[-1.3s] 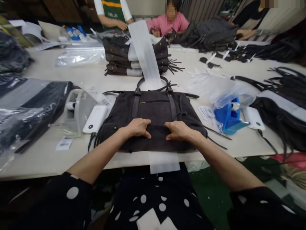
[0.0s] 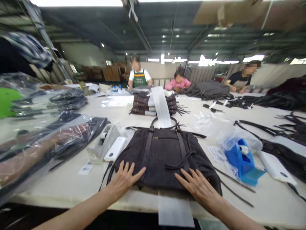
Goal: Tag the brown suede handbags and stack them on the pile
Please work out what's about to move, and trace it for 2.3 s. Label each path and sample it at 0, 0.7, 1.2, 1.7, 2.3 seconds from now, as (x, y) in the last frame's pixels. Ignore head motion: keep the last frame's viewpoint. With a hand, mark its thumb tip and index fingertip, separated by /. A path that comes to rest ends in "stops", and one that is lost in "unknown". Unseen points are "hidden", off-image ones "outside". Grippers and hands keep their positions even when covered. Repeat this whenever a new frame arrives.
left hand: (130, 174)/(145, 167) (123, 171)/(139, 165) (123, 172)/(139, 166) (126, 172)/(140, 167) (158, 184)/(155, 182)
right hand: (196, 184)/(177, 175) (203, 182)/(185, 174) (203, 184)/(190, 176) (205, 185)/(192, 175) (207, 187)/(188, 181)

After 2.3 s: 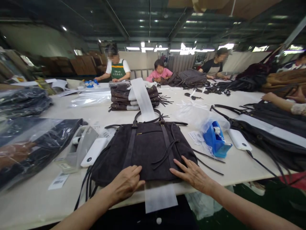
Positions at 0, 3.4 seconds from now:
left hand: (141, 181)/(138, 179) (143, 171)/(152, 161)
right hand: (188, 171)/(170, 171) (137, 122)/(134, 121)

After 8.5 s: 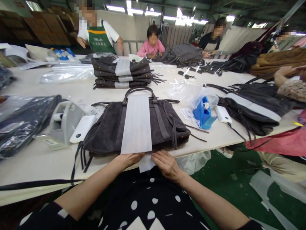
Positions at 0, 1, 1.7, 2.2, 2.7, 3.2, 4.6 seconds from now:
white foam wrapping strip: (137, 125) (139, 174) (131, 71) (131, 72) (131, 73) (137, 116) (139, 120)
right hand: (159, 163)/(151, 158) (149, 196)/(140, 192) (146, 161)/(139, 159) unknown

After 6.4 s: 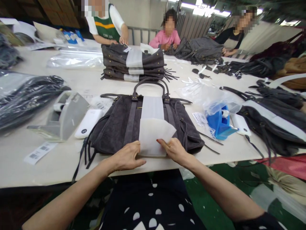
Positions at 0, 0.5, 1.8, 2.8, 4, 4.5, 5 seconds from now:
white foam wrapping strip: (154, 129) (153, 126) (153, 124) (153, 122) stops
piece of clear tape: hidden hidden hidden hidden hidden (233, 125) (227, 142)
left hand: (142, 153)/(146, 152) (144, 140)/(144, 145) (145, 138)/(141, 135) (155, 128)/(153, 128) (157, 129)/(157, 122) stops
right hand: (158, 140)/(161, 147) (159, 142)/(159, 142) (156, 136)/(159, 141) (159, 134)/(162, 137) (231, 119)/(232, 122) (237, 121)/(239, 124) (231, 138)/(230, 141)

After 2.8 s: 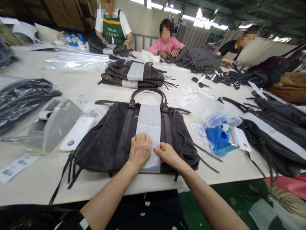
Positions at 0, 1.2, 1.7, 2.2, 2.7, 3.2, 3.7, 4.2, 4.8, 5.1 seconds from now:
piece of clear tape: hidden hidden (235, 142) (228, 159) (167, 137) (151, 127) (152, 130) (153, 127) stops
piece of clear tape: hidden hidden hidden hidden hidden hidden hidden hidden (236, 140) (230, 159)
left hand: (151, 142)/(149, 141) (153, 143)/(153, 134) (154, 144)/(153, 135) (153, 143)/(153, 135) (152, 143)/(151, 134) (151, 142)/(150, 134) (151, 142)/(149, 136) (154, 143)/(151, 133) stops
right hand: (155, 149)/(158, 152) (232, 135)/(233, 138) (239, 138)/(241, 142) (233, 156)/(231, 159) (169, 140)/(169, 141) (153, 128)/(153, 127) (156, 128)/(153, 127) (226, 131)/(225, 130) (239, 136)/(239, 138) (238, 156)/(235, 156)

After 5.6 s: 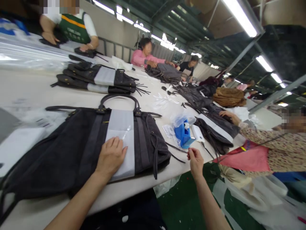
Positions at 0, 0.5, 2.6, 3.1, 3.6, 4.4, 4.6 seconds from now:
piece of clear tape: (187, 153) (110, 137) hidden hidden hidden (112, 132) (116, 130)
right hand: (189, 148)/(188, 148) (112, 138)/(114, 139) unknown

